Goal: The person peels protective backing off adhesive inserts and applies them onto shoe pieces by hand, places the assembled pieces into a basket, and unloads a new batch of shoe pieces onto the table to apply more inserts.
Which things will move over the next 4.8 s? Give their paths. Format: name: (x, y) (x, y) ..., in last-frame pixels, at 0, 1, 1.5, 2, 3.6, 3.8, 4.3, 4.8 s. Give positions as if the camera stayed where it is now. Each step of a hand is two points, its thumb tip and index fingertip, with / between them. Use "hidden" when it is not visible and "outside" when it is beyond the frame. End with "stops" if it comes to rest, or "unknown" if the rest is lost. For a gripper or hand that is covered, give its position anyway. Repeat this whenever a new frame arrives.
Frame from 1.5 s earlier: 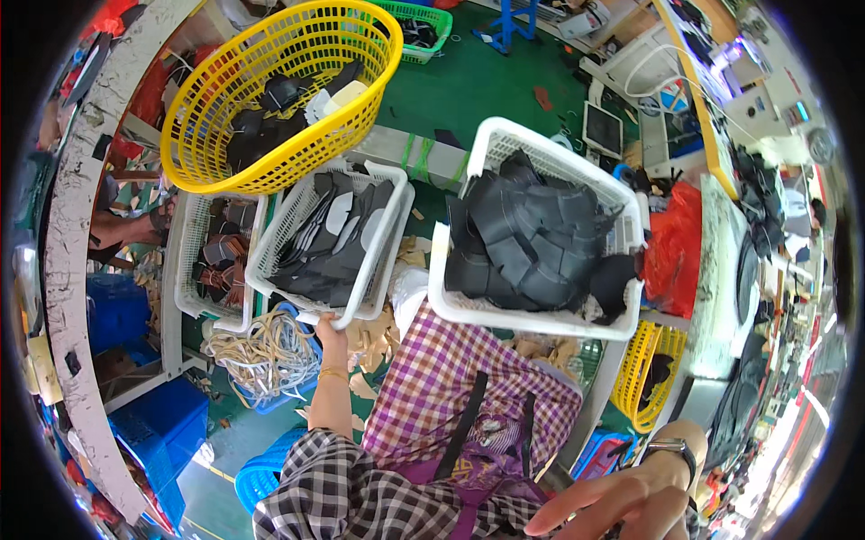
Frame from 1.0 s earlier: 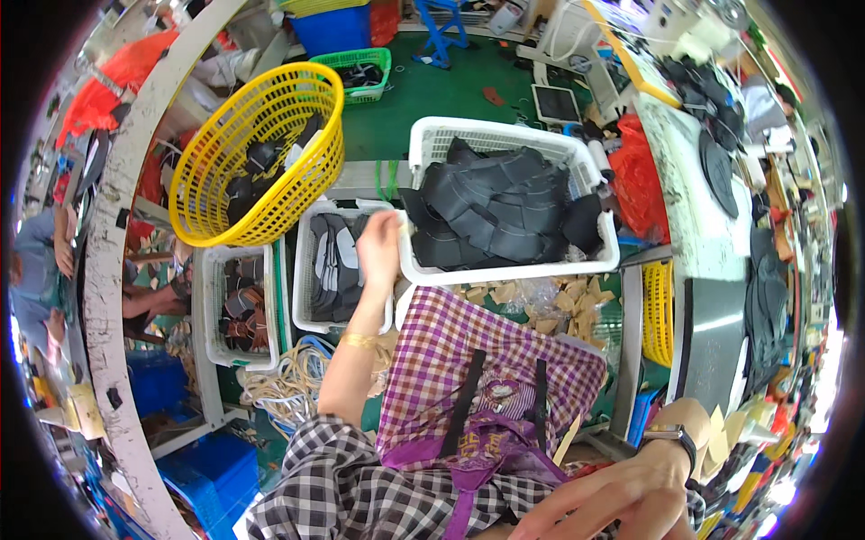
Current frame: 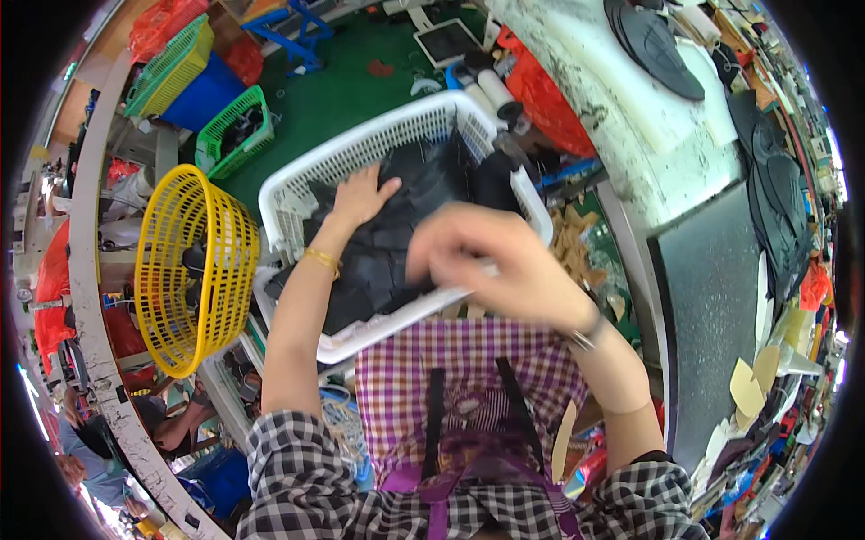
large white plastic basket: (403, 223) (425, 224) stops
stack of black shoe pieces: (399, 236) (404, 235) (417, 241) (420, 239) hidden (738, 109) (734, 116) (734, 116)
left hand: (410, 173)/(386, 152) (415, 171)/(399, 155) (422, 178)/(396, 175) (412, 169)/(395, 184) unknown
right hand: (466, 253)/(450, 233) (481, 236)/(496, 225) (426, 257)/(461, 254) (467, 211)/(486, 228) unknown

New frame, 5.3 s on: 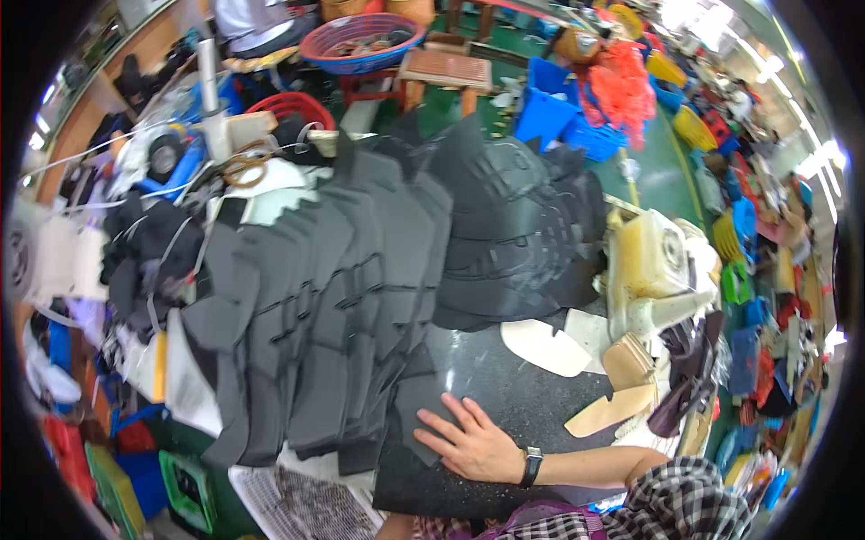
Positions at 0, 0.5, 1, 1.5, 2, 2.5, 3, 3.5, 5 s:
black curved shoe piece: (419, 405) (419, 405) (419, 405) (360, 420) (506, 476) (499, 469) stops
notched adhesive insert: (545, 347) (540, 346) (547, 337) (564, 367) (569, 397) (547, 451) (494, 428) (517, 536) (560, 517)
left hand: (429, 500)/(427, 493) (356, 480)/(361, 472) (400, 367)/(351, 339) (411, 361)/(406, 356) (463, 496)/(471, 486) (530, 437)/(520, 433) (445, 441)/(446, 445) (492, 528)/(494, 526) (519, 511)/(524, 497)
right hand: (450, 463)/(423, 434) (549, 336)/(566, 315) (550, 325)/(557, 315) (574, 365)/(589, 350) (586, 384)/(583, 378) (551, 438)/(550, 427) (555, 393)/(560, 372) (523, 515)/(514, 527) (584, 499)/(578, 498)

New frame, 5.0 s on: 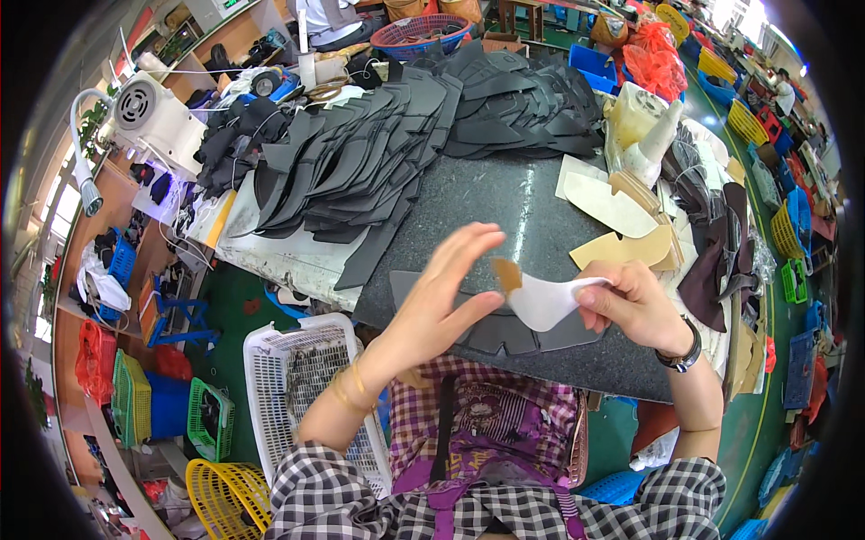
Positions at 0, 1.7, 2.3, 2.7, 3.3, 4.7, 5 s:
black curved shoe piece: hidden hidden hidden hidden (516, 255) (500, 300) (500, 300)
notched adhesive insert: (545, 301) (492, 322) (502, 325) (493, 325) (470, 342) stops
notched adhesive insert: (608, 205) (608, 205) (608, 205) (608, 205) (608, 205) (509, 243) (506, 211)
left hand: (494, 294)/(499, 269) (477, 330)/(466, 316) (484, 329)/(453, 321) (472, 330)/(471, 319) (456, 274)/(475, 254) (510, 232)/(500, 250) (509, 220)/(507, 232)
right hand: (580, 292)/(577, 306) (568, 312)/(532, 324) (538, 339)/(555, 347) (540, 347)/(523, 330) (597, 257)/(594, 240) (512, 246)/(520, 222) (514, 245)/(522, 220)

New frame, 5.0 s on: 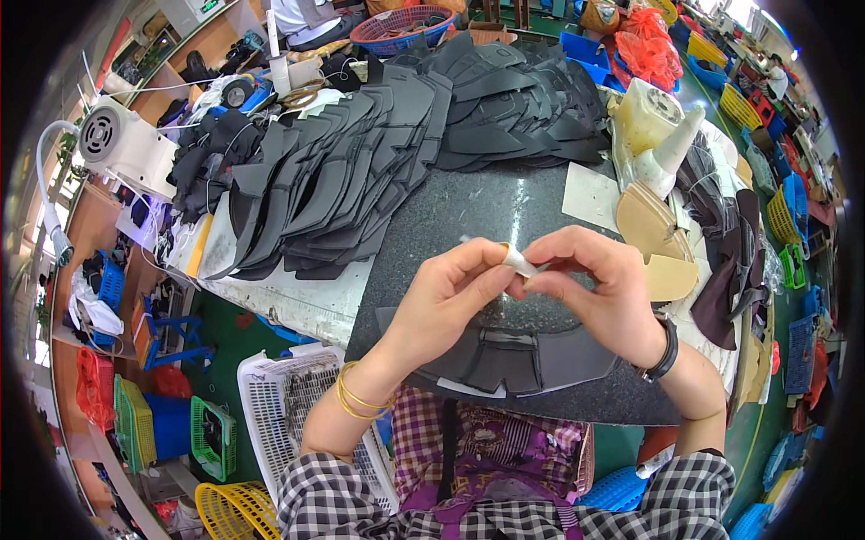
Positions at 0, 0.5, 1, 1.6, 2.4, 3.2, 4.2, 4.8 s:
black curved shoe piece: hidden hidden hidden hidden hidden hidden (520, 277) (512, 302)
notched adhesive insert: (518, 265) (529, 288) (521, 287) (523, 316) (510, 361) (524, 369) (498, 370) (498, 370)
notched adhesive insert: (662, 278) (662, 278) (662, 278) (662, 278) (662, 278) (662, 278) (652, 273) (604, 222)
tan backing paper: hidden hidden hidden (430, 308) (385, 450) (385, 450) hidden hidden
left hand: (520, 268)/(517, 279) (524, 286)/(531, 293) (526, 284)/(530, 283) (391, 324)/(426, 283) (484, 348)/(459, 347) (509, 368)/(504, 328) (496, 309)/(494, 297) (528, 239)/(527, 223)
right hand: (525, 295)/(535, 265) (540, 278)/(535, 272) (534, 277)/(526, 262) (585, 291)/(582, 306) (568, 376)/(578, 363) (541, 361)/(543, 326) (629, 278)/(629, 262) (583, 214)/(586, 196)

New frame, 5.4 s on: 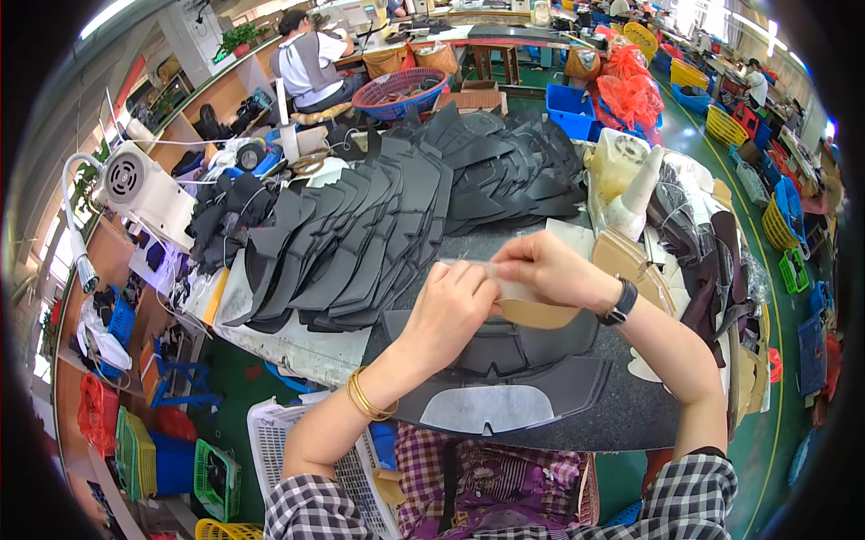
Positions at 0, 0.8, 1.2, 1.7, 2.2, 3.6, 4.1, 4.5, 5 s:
notched adhesive insert: (524, 300) (484, 288) (521, 286) (537, 294) (461, 322) (493, 357) (499, 350) (496, 353) (494, 342)
notched adhesive insert: hidden hidden (501, 252) (476, 267) stops
left hand: (496, 313)/(497, 296) (452, 285)/(443, 277) (484, 268)/(485, 273) (492, 285)/(494, 286) (484, 322)/(479, 338) (382, 336)/(428, 330) (489, 345)/(457, 343) (474, 352)/(440, 336) (366, 508)/(354, 472)
right hand: (503, 267)/(498, 268) (493, 278)/(494, 265) (512, 241)/(515, 235) (527, 273)/(527, 266) (490, 343)/(491, 323) (565, 349)/(547, 344) (551, 348)/(553, 335) (546, 354)/(523, 343) (514, 349)/(496, 344)

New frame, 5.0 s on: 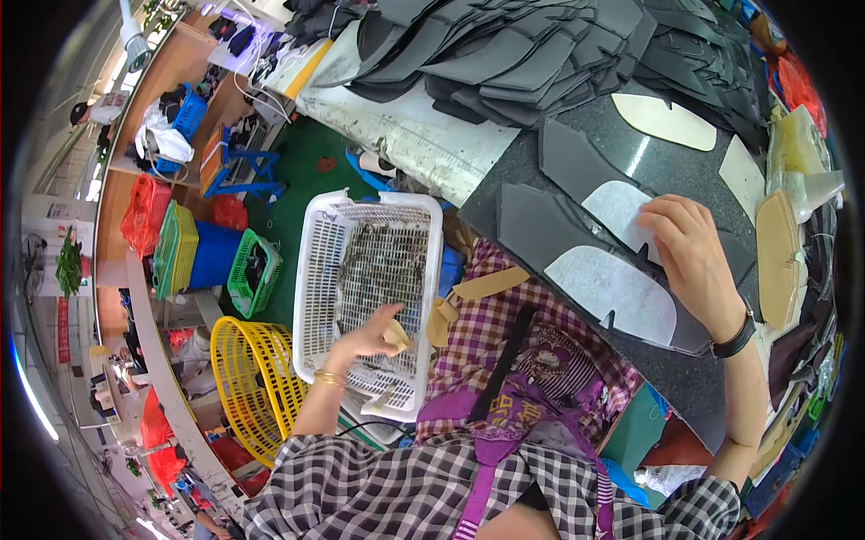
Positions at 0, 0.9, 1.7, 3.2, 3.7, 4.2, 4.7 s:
notched adhesive insert: hidden hidden hidden (677, 136) (664, 129) (638, 75) (687, 258)
notched adhesive insert: hidden hidden hidden (764, 147) (783, 113) (823, 182) (823, 182)
left hand: (400, 343)/(404, 298) (412, 365)/(413, 337) (510, 309)/(526, 306) (667, 109)/(656, 111) (633, 87)/(618, 87) (616, 47)/(598, 52) (639, 226)/(631, 241)
right hand: (664, 242)/(652, 224) (631, 338)/(619, 319) (683, 182)/(678, 168) (730, 111)/(728, 105) (737, 112)/(740, 105) (702, 111)/(708, 88) (681, 209)/(698, 202)

